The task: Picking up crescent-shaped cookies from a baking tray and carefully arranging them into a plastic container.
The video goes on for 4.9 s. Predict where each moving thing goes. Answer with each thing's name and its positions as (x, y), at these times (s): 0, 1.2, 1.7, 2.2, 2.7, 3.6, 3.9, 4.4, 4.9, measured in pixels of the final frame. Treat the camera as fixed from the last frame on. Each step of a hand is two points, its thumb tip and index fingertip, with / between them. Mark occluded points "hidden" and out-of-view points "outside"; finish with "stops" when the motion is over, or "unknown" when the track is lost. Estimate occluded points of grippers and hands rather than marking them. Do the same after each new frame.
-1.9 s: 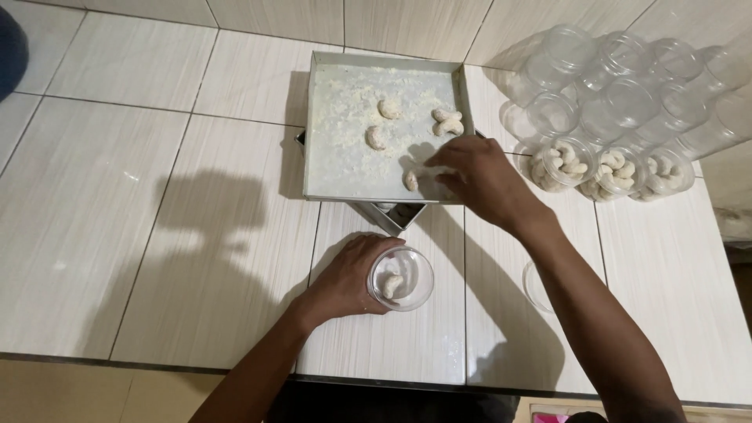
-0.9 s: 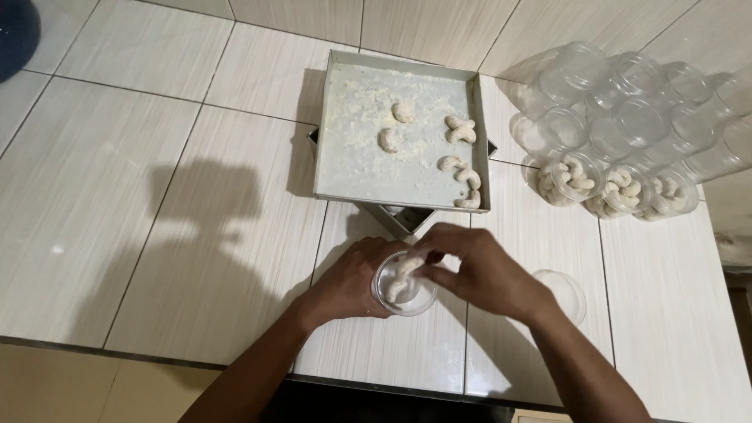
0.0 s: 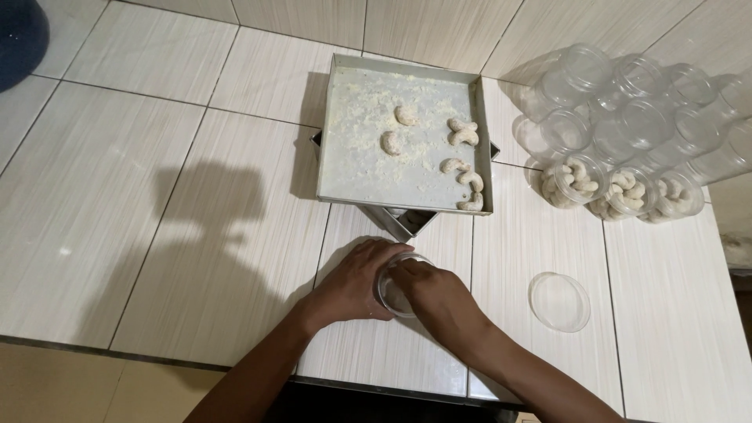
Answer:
right hand: (407, 295)/(391, 278) (416, 300)/(404, 274) (417, 311)/(388, 295) (415, 288)/(402, 290) (427, 300)/(409, 288) (405, 288)/(399, 280) (411, 289)/(401, 280) (393, 299)/(398, 270) (418, 299)/(401, 296)

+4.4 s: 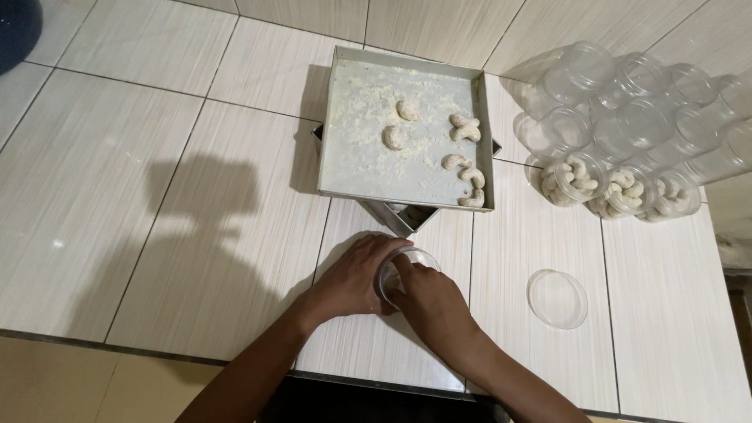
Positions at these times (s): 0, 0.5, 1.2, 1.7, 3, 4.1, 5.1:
right hand: (392, 295)/(397, 267) (418, 296)/(400, 293) (419, 290)/(406, 288) (426, 298)/(413, 278) (426, 283)/(417, 272) (409, 292)/(402, 280) (393, 297)/(389, 280)

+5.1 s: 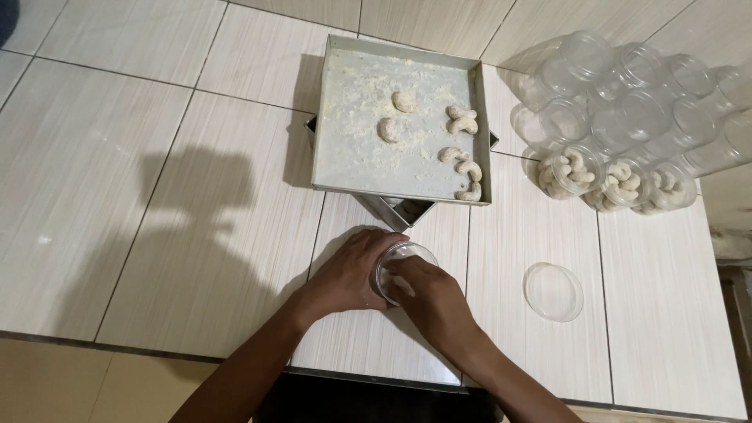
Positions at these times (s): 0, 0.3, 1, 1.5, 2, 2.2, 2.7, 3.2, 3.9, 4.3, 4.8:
right hand: (391, 292)/(387, 275) (406, 286)/(394, 265) (404, 284)/(391, 275) (417, 281)/(405, 273) (401, 289)/(401, 278) (399, 290)/(400, 280) (409, 279)/(402, 271) (412, 293)/(384, 283) (486, 166)/(477, 151) (461, 161)/(458, 146) (458, 165)/(462, 166)

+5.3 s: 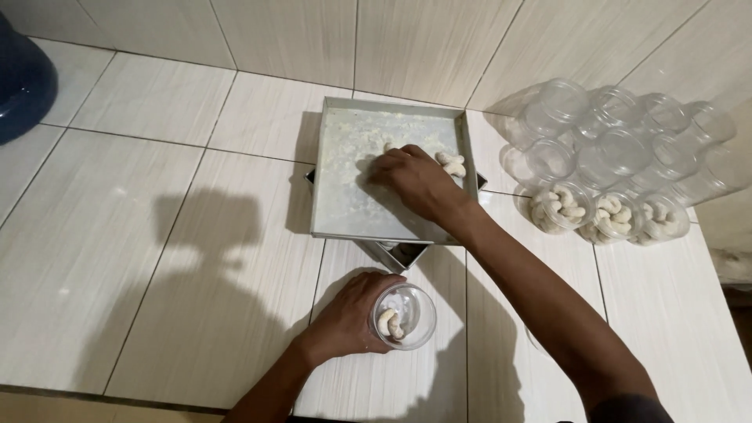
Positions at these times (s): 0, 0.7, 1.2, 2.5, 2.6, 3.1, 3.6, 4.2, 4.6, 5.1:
crescent cookie: (378, 173) (427, 182) (437, 190) hidden hidden hidden hidden hidden hidden hidden
right hand: (379, 187)/(368, 183) (427, 195)/(424, 176) (437, 196)/(439, 196) (393, 308)/(391, 312) (390, 312)/(390, 314) (398, 322)/(390, 309) (397, 320)/(386, 312) (421, 332)/(412, 314) (407, 332)/(397, 301) (424, 332)/(412, 302)

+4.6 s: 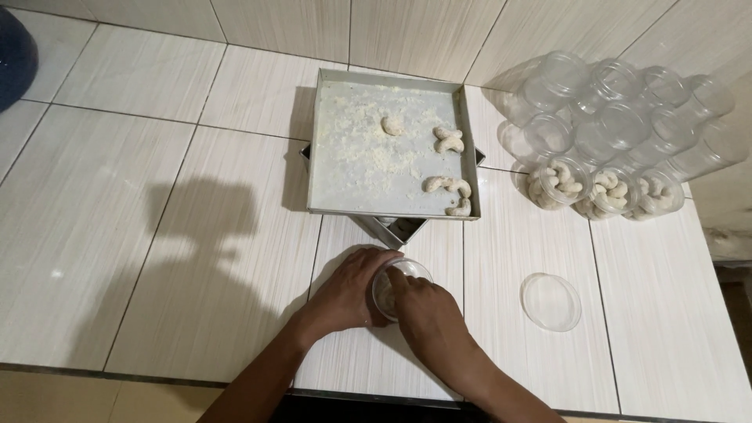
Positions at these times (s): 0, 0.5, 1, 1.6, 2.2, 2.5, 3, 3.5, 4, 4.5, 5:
crescent cookie: (447, 134) (447, 134) (447, 134) (447, 134) (447, 134) (452, 126) (458, 112) (443, 144) (425, 281) hidden hidden
right hand: (404, 304)/(393, 273) (420, 303)/(408, 273) (404, 311)/(395, 288) (484, 150)/(474, 137) (488, 131)/(475, 120) (450, 133)/(448, 116) (471, 113)/(455, 86) (452, 148)/(448, 136) (427, 294)/(424, 279) (428, 288)/(414, 290) (433, 288)/(420, 296)

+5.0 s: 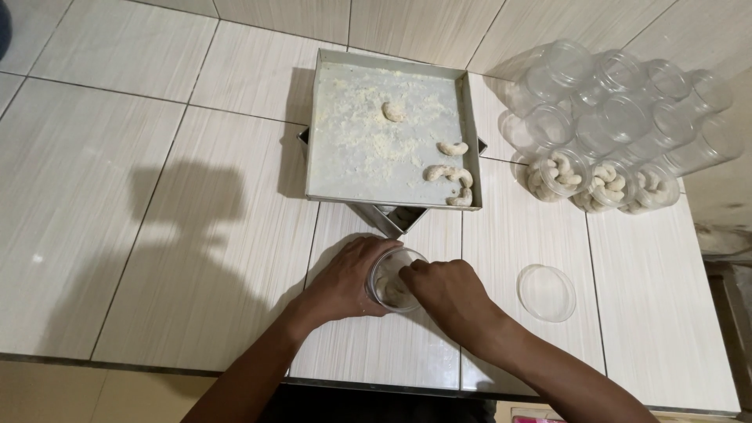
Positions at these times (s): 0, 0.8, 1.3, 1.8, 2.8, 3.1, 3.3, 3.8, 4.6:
right hand: (432, 280)/(420, 289) (428, 284)/(402, 284) (410, 287)/(406, 288) (428, 279)/(410, 283) (440, 270)/(423, 277) (426, 280)/(410, 288) (415, 293)/(409, 284) (410, 267)/(404, 273) (410, 282)/(400, 281)

